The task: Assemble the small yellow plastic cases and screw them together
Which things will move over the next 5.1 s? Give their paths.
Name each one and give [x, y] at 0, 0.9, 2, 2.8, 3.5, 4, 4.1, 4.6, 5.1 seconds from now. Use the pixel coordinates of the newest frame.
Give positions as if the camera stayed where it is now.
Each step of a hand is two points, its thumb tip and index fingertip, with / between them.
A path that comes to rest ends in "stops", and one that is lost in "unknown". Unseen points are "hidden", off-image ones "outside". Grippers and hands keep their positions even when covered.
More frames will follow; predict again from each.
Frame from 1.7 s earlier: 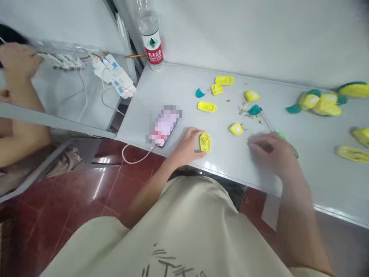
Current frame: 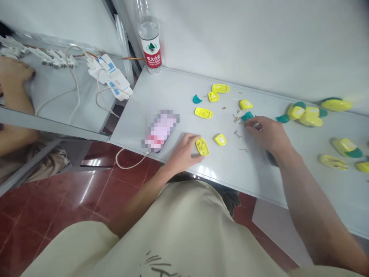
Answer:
long yellow plastic case shell: [202, 146] [203, 149] [204, 149] [204, 150] [204, 150] [205, 149] [204, 148] [205, 151] [208, 153]
left hand: [202, 157]/[202, 137] [202, 155]/[204, 140] [201, 154]/[206, 151] [205, 148]/[204, 148] [205, 156]/[203, 143] [207, 154]/[207, 143] [210, 155]/[209, 143] [212, 153]/[212, 147] [213, 152]/[212, 147]
right hand: [249, 128]/[245, 126] [248, 130]/[243, 125] [236, 139]/[230, 130] [210, 146]/[207, 139] [213, 150]/[215, 153] [213, 152]/[213, 157] [214, 152]/[213, 156] [214, 155]/[212, 157] [215, 155]/[215, 150]

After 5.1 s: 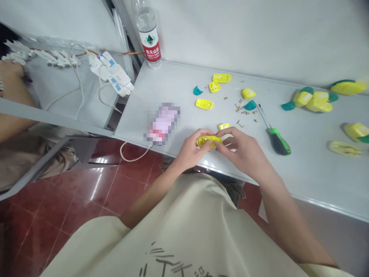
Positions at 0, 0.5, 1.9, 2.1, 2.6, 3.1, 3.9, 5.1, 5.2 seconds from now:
long yellow plastic case shell: [209, 142] [209, 142] [210, 143] [210, 144] [210, 143] [209, 143] [216, 150] [218, 153] [218, 153]
left hand: [214, 141]/[214, 136] [215, 141]/[214, 136] [216, 143]/[216, 138] [214, 144]/[215, 138] [215, 143]/[215, 138] [215, 146]/[214, 139] [215, 152]/[222, 146] [216, 156]/[227, 149] [216, 155]/[226, 148]
right hand: [216, 143]/[216, 138] [216, 143]/[217, 139] [217, 145]/[217, 141] [217, 145]/[217, 140] [218, 146]/[216, 141] [217, 146]/[214, 141] [223, 155]/[221, 148] [225, 158]/[223, 150] [225, 157]/[223, 150]

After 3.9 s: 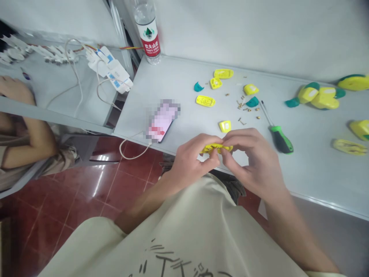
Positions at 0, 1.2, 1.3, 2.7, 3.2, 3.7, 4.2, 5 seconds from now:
long yellow plastic case shell: [216, 148] [218, 152] [218, 152] [203, 140] [199, 138] [201, 138] [198, 136] hidden
small yellow cover with white label: [225, 126] [225, 126] [225, 126] [225, 126] [225, 122] [221, 126] [255, 121] [265, 143]
left hand: [215, 150]/[223, 144] [217, 154]/[227, 147] [216, 154]/[227, 146] [203, 140]/[205, 136] [202, 139]/[203, 135] [202, 136]/[205, 134] [198, 143]/[202, 131] [221, 125]/[222, 124]
right hand: [223, 153]/[222, 146] [225, 156]/[224, 149] [225, 156]/[224, 148] [267, 130]/[271, 125] [222, 128]/[224, 117] [224, 129]/[220, 119] [254, 123]/[254, 113] [261, 144]/[261, 135]

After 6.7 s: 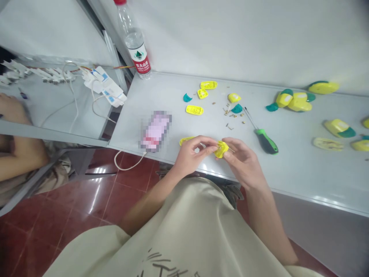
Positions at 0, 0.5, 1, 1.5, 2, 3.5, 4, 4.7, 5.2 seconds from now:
small yellow cover with white label: [221, 149] [219, 150] [219, 151] [218, 151] [215, 152] [191, 141] stops
left hand: [218, 147]/[218, 145] [217, 149]/[212, 145] [215, 150]/[211, 145] [216, 150]/[212, 146] [215, 151]/[211, 148] [191, 148]/[189, 135] [191, 147]/[190, 137] [191, 149]/[190, 139] [190, 147]/[190, 141]
right hand: [223, 153]/[223, 141] [220, 155]/[221, 142] [220, 156]/[221, 143] [219, 156]/[220, 144] [217, 157]/[217, 147] [194, 146]/[188, 136] [193, 146]/[188, 137] [192, 147]/[187, 139] [192, 148]/[187, 141]

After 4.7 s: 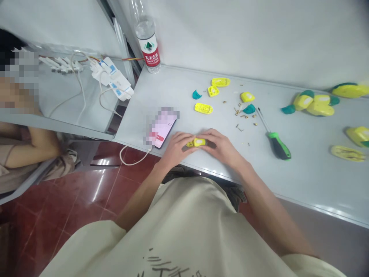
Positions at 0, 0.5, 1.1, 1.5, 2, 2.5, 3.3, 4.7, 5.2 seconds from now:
long yellow plastic case shell: [193, 144] [192, 143] [193, 142] [194, 142] [194, 142] [199, 138] [205, 147] [200, 135] [200, 131]
small yellow cover with white label: [199, 142] [199, 142] [200, 143] [200, 142] [200, 141] [203, 137] [213, 143] [229, 125] [236, 126]
left hand: [197, 148]/[198, 138] [197, 147]/[197, 140] [198, 146]/[197, 140] [197, 146]/[197, 139] [194, 146]/[198, 133] [197, 136]/[199, 132] [202, 151]/[208, 135] [195, 143]/[201, 134] [194, 140]/[199, 129]
right hand: [200, 147]/[194, 138] [200, 147]/[194, 140] [200, 148]/[194, 141] [200, 148]/[195, 141] [200, 145]/[195, 138] [201, 146]/[197, 133] [214, 153]/[205, 133] [233, 122]/[226, 121] [231, 129]/[234, 121]

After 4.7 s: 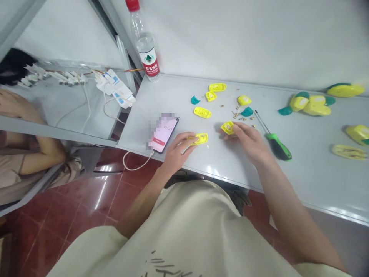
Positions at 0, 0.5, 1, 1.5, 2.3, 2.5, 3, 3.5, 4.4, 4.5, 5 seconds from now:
long yellow plastic case shell: [199, 139] [199, 135] [203, 133] [202, 130] [199, 130] [199, 130] [198, 130] [197, 129] [198, 130] stops
left hand: [195, 147]/[200, 138] [194, 143]/[198, 133] [200, 141]/[203, 128] [198, 134]/[201, 127] [197, 135]/[197, 125] [197, 135]/[197, 125] [195, 133]/[196, 124] [194, 131]/[193, 123] [196, 133]/[195, 123] [196, 134]/[196, 124] [198, 135]/[197, 126]
right hand: [231, 125]/[225, 124] [230, 132]/[232, 124] [208, 135]/[207, 130] [208, 132]/[205, 126] [205, 134]/[204, 131] [204, 137]/[202, 134] [207, 137]/[207, 134] [207, 137]/[202, 133] [211, 134]/[210, 133] [212, 131]/[211, 128] [203, 133]/[201, 133]

